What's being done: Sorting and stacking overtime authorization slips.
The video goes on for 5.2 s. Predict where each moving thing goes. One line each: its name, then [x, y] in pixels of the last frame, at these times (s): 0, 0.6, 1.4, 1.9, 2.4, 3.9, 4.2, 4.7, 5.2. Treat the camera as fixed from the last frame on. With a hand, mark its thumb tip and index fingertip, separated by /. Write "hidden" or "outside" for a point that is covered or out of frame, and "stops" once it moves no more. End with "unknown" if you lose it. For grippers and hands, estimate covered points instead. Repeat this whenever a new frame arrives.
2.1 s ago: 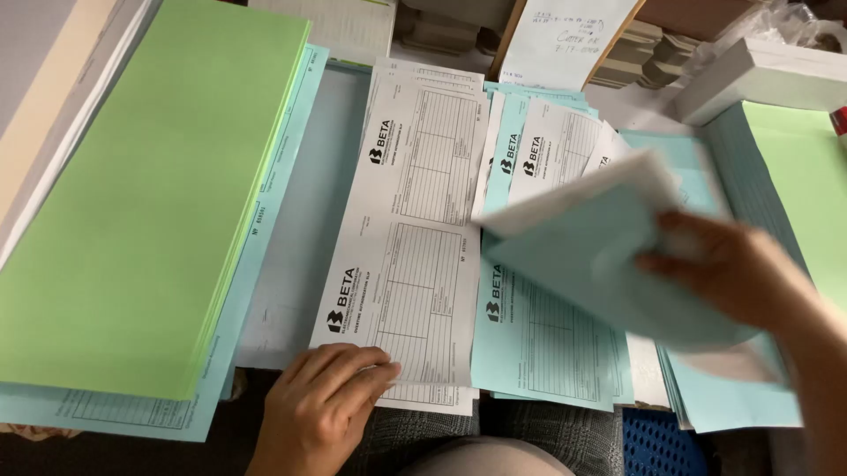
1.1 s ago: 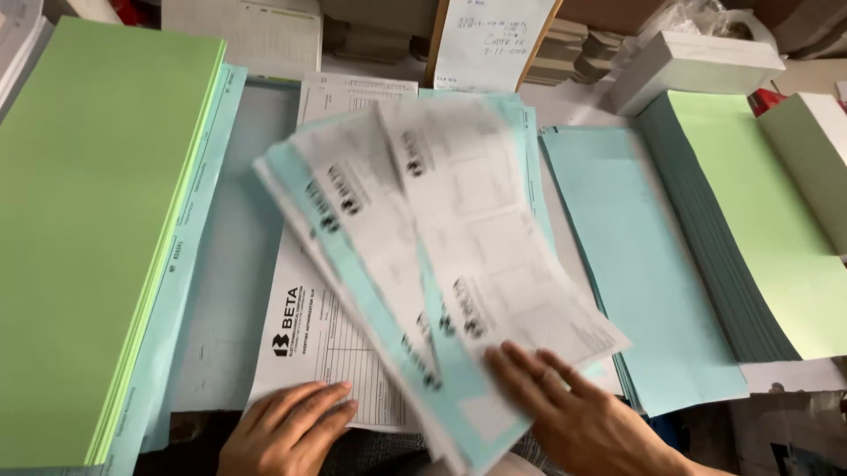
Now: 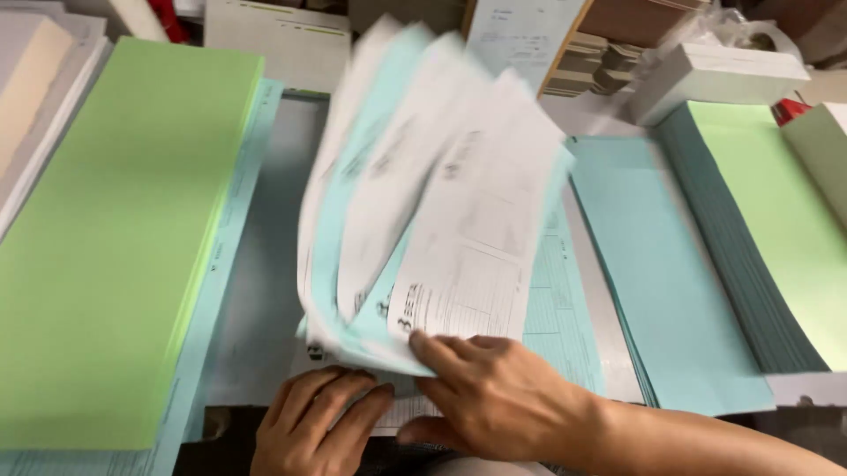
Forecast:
bunch of white and blue slips: [430, 212] [460, 261] [555, 227] [405, 231] [464, 273] [522, 243] [532, 251] [595, 195] [557, 143]
left hand: [376, 410]/[378, 394] [349, 420]/[353, 406] [373, 441]/[349, 428] [388, 409]/[374, 390] [368, 416]/[372, 402] [338, 423]/[351, 402] [335, 419]/[352, 390] [355, 409]/[362, 393] [361, 418]/[363, 404]
right hand: [417, 403]/[425, 373] [564, 404]/[556, 383] [632, 284]/[630, 257] [431, 427]/[439, 373] [570, 398]/[542, 363] [579, 361]/[576, 329] [604, 326]/[598, 335] [690, 248]/[669, 204] [644, 122]/[623, 103]

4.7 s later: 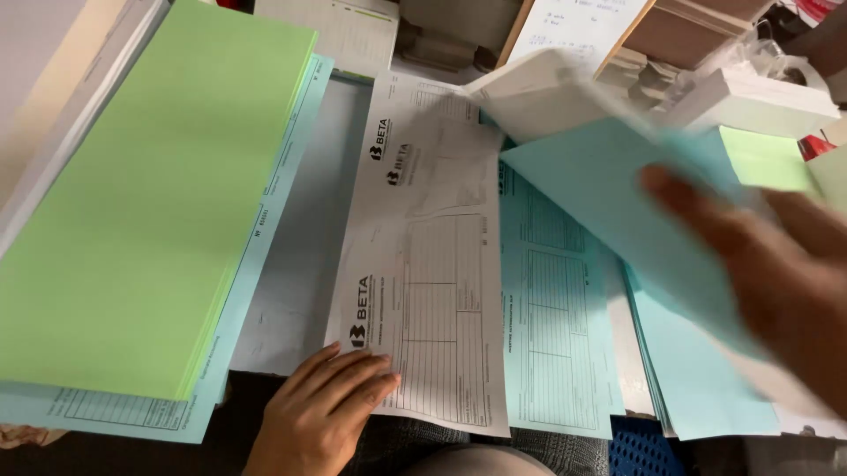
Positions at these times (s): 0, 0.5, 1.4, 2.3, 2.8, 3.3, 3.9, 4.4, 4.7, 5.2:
bunch of white and blue slips: [648, 212] [637, 151] [514, 286] [546, 266] [748, 143] [591, 236] [519, 324] [546, 236] [504, 179] [554, 256]
left hand: [378, 393]/[387, 378] [380, 403]/[381, 390] [406, 423]/[400, 381] [478, 375]/[472, 359] [411, 249]/[389, 188] [325, 245]/[383, 218] [381, 317]/[333, 246] [350, 291]/[309, 227] [320, 264]/[292, 211] [351, 270]/[281, 201]
right hand: [742, 276]/[727, 229] [737, 141]/[716, 120] [573, 444]/[564, 411] [577, 436]/[567, 420] [701, 134]/[695, 88] [843, 87]/outside [649, 278]/[671, 230] unknown

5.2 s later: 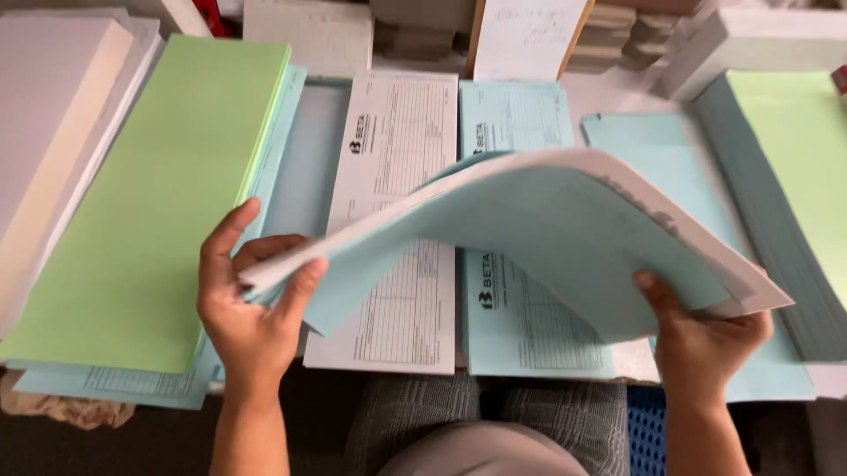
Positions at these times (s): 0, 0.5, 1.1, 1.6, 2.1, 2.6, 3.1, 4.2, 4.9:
bunch of white and blue slips: [516, 218] [496, 234] [500, 216] [489, 241] [526, 248] [686, 267] [719, 255] [645, 205] [645, 205]
bunch of white and blue slips: [390, 205] [390, 205] [390, 205] [390, 205] [390, 205] [390, 205] [390, 205] [388, 206] [552, 232]
left hand: [318, 257]/[248, 204] [331, 271]/[280, 221] [288, 289]/[264, 262] [305, 288]/[287, 243] [305, 281]/[295, 264] [409, 256]/[389, 194] [397, 276]/[402, 244] [358, 329]/[362, 307] [400, 399]/[404, 343]
right hand: [651, 275]/[705, 259] [655, 291]/[732, 267] [659, 280]/[706, 250] [670, 293]/[693, 268] [664, 300]/[675, 278] [774, 383]/[766, 395] [730, 312]/[737, 315] [460, 281]/[460, 270] [611, 394]/[600, 382]

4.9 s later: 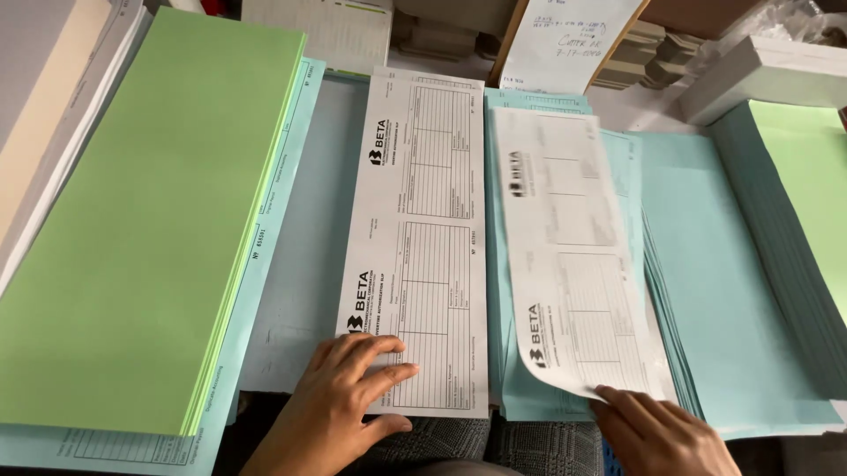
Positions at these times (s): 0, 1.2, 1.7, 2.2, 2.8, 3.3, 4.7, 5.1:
bunch of white and blue slips: [569, 258] [431, 240] [427, 229] [504, 254] [565, 261] [506, 231] [410, 244] [473, 274]
left hand: [408, 431]/[413, 368] [357, 364]/[359, 351] [373, 375]/[378, 361] [405, 421]/[408, 383] [408, 425]/[411, 387] [366, 385]/[363, 357] [348, 387]/[346, 368] [398, 420]/[397, 381]
right hand: [611, 425]/[599, 412] [449, 411]/[454, 396] [472, 363]/[469, 358] [572, 423]/[570, 370] [618, 417]/[612, 406] [453, 392]/[442, 370] [441, 378]/[446, 373] [553, 430]/[546, 419]

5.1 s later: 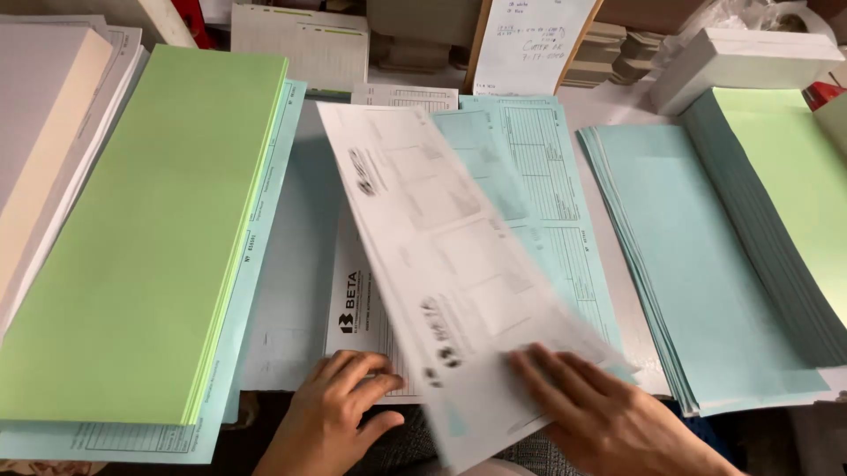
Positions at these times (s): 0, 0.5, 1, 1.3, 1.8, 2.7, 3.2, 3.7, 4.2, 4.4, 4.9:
bunch of white and blue slips: [457, 271] [552, 265] [590, 190] [430, 238] [451, 271] [610, 255] [593, 254] [502, 237] [599, 154] [539, 259] [572, 263]
left hand: [397, 420]/[395, 382] [395, 414]/[398, 394] [404, 400]/[396, 393] [397, 407]/[399, 378] [396, 427]/[395, 388] [405, 420]/[395, 409] [392, 390]/[393, 383] [413, 410]/[408, 396] [416, 419]/[409, 372] [403, 426]/[406, 386] [405, 425]/[401, 409]
right hand: [546, 415]/[539, 405] [594, 427]/[587, 396] [593, 338]/[569, 299] [432, 408]/[438, 389] [536, 448]/[520, 391] [654, 344]/[681, 335] [644, 337]/[648, 326] [450, 396]/[439, 369] [686, 255]/[682, 213] [608, 410]/[597, 359] [593, 423]/[586, 413]

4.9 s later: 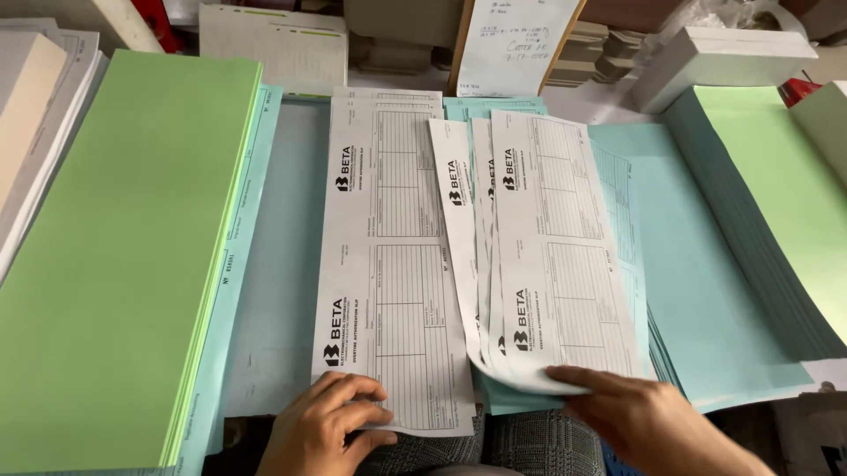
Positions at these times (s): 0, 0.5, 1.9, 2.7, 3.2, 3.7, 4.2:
bunch of white and blue slips: [549, 258] [554, 258] [538, 263] [430, 207] [453, 272] [537, 261] [637, 194]
left hand: [388, 437]/[383, 420] [391, 429]/[389, 417] [387, 415]/[385, 407] [404, 416]/[399, 404] [400, 435]/[398, 388] [393, 431]/[389, 407] [392, 418]/[393, 407]
right hand: [577, 418]/[570, 408] [628, 350]/[633, 320] [584, 425]/[574, 396] [450, 415]/[451, 377] [559, 401]/[547, 369] [581, 420]/[574, 403] [704, 230]/[709, 169]

